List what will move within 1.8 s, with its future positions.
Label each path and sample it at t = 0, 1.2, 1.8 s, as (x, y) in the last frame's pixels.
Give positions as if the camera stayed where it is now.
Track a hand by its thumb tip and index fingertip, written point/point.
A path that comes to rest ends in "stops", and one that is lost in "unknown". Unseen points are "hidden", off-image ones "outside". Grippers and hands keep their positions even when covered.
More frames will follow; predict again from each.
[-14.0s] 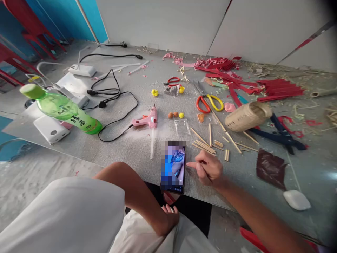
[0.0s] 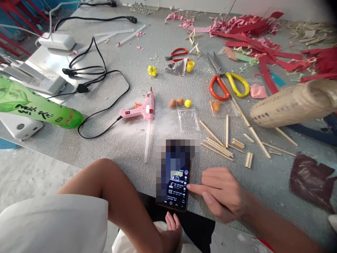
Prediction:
right hand: (204, 192)/(189, 191) (206, 186)/(191, 187) (205, 185)/(191, 186)

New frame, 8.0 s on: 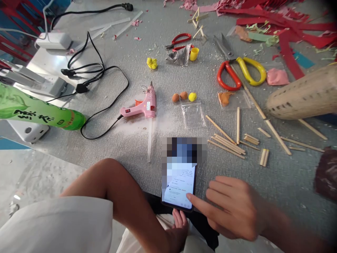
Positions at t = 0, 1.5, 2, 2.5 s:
right hand: (207, 213)/(189, 199) (212, 190)/(194, 180) (216, 189)/(197, 179) (206, 203)/(185, 193)

